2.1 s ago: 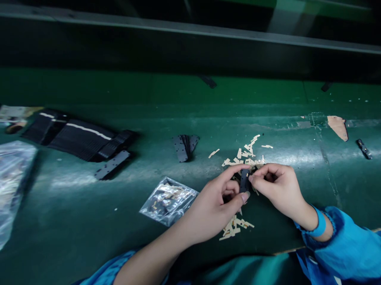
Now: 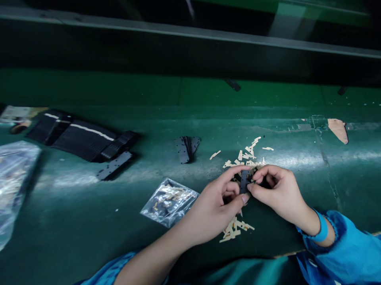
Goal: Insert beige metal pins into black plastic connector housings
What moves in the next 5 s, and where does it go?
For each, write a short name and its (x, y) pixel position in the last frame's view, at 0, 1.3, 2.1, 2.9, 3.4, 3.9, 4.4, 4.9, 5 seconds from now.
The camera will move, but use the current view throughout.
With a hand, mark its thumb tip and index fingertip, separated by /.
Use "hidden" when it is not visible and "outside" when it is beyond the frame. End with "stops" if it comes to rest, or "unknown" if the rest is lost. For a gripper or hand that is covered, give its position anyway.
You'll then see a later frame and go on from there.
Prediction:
small beige metal pin strip: (249, 181) (253, 177) (251, 179) (251, 179) (252, 182) (253, 183) (256, 180) stops
left hand: (248, 195)/(250, 169) (245, 196)/(253, 170) (244, 196)/(251, 170) (240, 194)/(252, 173) (239, 197)/(252, 174) (241, 195)/(256, 171) (243, 196)/(256, 172) (247, 197)/(252, 171) (247, 197)/(251, 169)
right hand: (251, 188)/(251, 182) (253, 183)/(254, 176) (254, 182)/(255, 182) (257, 182)/(256, 189) (258, 183)/(259, 191) (258, 185)/(258, 188) (258, 185)/(258, 180) (257, 183)/(258, 185) (256, 180)/(259, 182)

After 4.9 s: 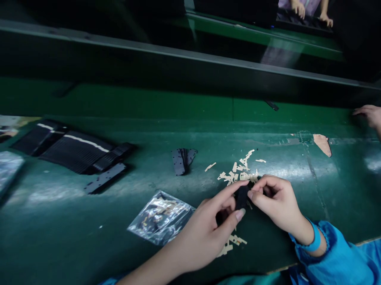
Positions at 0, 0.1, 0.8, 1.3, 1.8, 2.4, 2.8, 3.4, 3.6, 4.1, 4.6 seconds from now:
black plastic connector housing: (242, 198) (242, 197) (246, 209) (257, 201) (255, 227) (247, 208) (240, 201) stops
left hand: (240, 209)/(246, 182) (241, 209)/(245, 181) (242, 222)/(251, 185) (251, 220)/(247, 177) (257, 218)/(255, 223) (248, 203)/(233, 220) (242, 195)/(230, 216) (240, 194)/(228, 217) (240, 193)/(228, 217) (234, 198)/(229, 221) (236, 194)/(233, 218)
right hand: (250, 194)/(252, 196) (250, 191)/(252, 193) (246, 213)/(253, 209) (255, 205)/(268, 212) (252, 220)/(266, 236) (248, 201)/(256, 196) (251, 195)/(253, 189) (254, 199)/(253, 206) (254, 198)/(252, 206) (240, 204)/(243, 200) (243, 201)/(244, 193)

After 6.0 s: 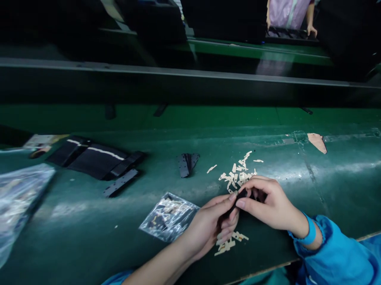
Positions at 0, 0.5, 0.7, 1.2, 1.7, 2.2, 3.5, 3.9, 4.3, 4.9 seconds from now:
black plastic connector housing: (236, 202) (321, 156) (327, 151) stops
small beige metal pin strip: hidden (240, 237) (240, 237) (244, 216) (233, 192) (235, 188) (237, 201) (234, 193) (238, 198) (235, 193)
left hand: (239, 194)/(228, 220) (226, 213)/(228, 208) (232, 232)/(232, 229) (240, 212)/(240, 216) (229, 185)/(231, 190) (231, 190)/(239, 191) (234, 203)/(239, 204) (231, 194)/(237, 197) (233, 203)/(240, 205) (231, 193)/(228, 203)
right hand: (233, 203)/(235, 197) (315, 174)/(321, 164) (252, 239)/(256, 228) (252, 217)/(257, 221) (239, 193)/(236, 199) (239, 191)/(235, 195) (246, 197)/(246, 207) (238, 194)/(235, 198) (244, 199)/(240, 209) (234, 196)/(231, 185)

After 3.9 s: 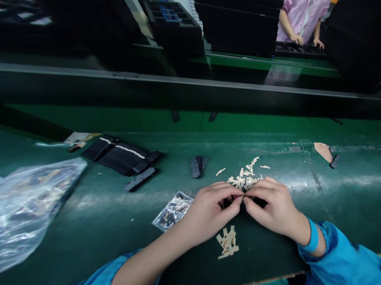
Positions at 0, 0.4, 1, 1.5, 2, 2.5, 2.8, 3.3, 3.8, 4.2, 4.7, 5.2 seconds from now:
small beige metal pin strip: (243, 196) (246, 201) (245, 195) (250, 189) (251, 188) (247, 194) (246, 193) (244, 199) (250, 194) (250, 193) (248, 190) (249, 186)
black plastic connector housing: (195, 167) (195, 167) (195, 167) (195, 167) (195, 167) (195, 167) (195, 167) (195, 167) (195, 166) (195, 166) (234, 188) (241, 192)
left hand: (239, 197)/(245, 201) (242, 206)/(247, 209) (241, 196)/(237, 205) (246, 199)/(243, 194) (233, 182)/(231, 192) (246, 197)/(246, 206) (245, 197)/(246, 206) (247, 195)/(243, 200) (219, 170)/(207, 183) (197, 165)/(188, 170) (241, 192)/(238, 173) (244, 202)/(245, 181)
right hand: (246, 197)/(243, 201) (251, 203)/(248, 212) (243, 199)/(241, 188) (251, 190)/(252, 195) (254, 192)/(253, 196) (247, 192)/(249, 196) (247, 191)/(249, 194) (241, 204)/(246, 205) (247, 194)/(251, 199) (247, 196)/(251, 198) (247, 193)/(250, 192) (248, 189)/(252, 190)

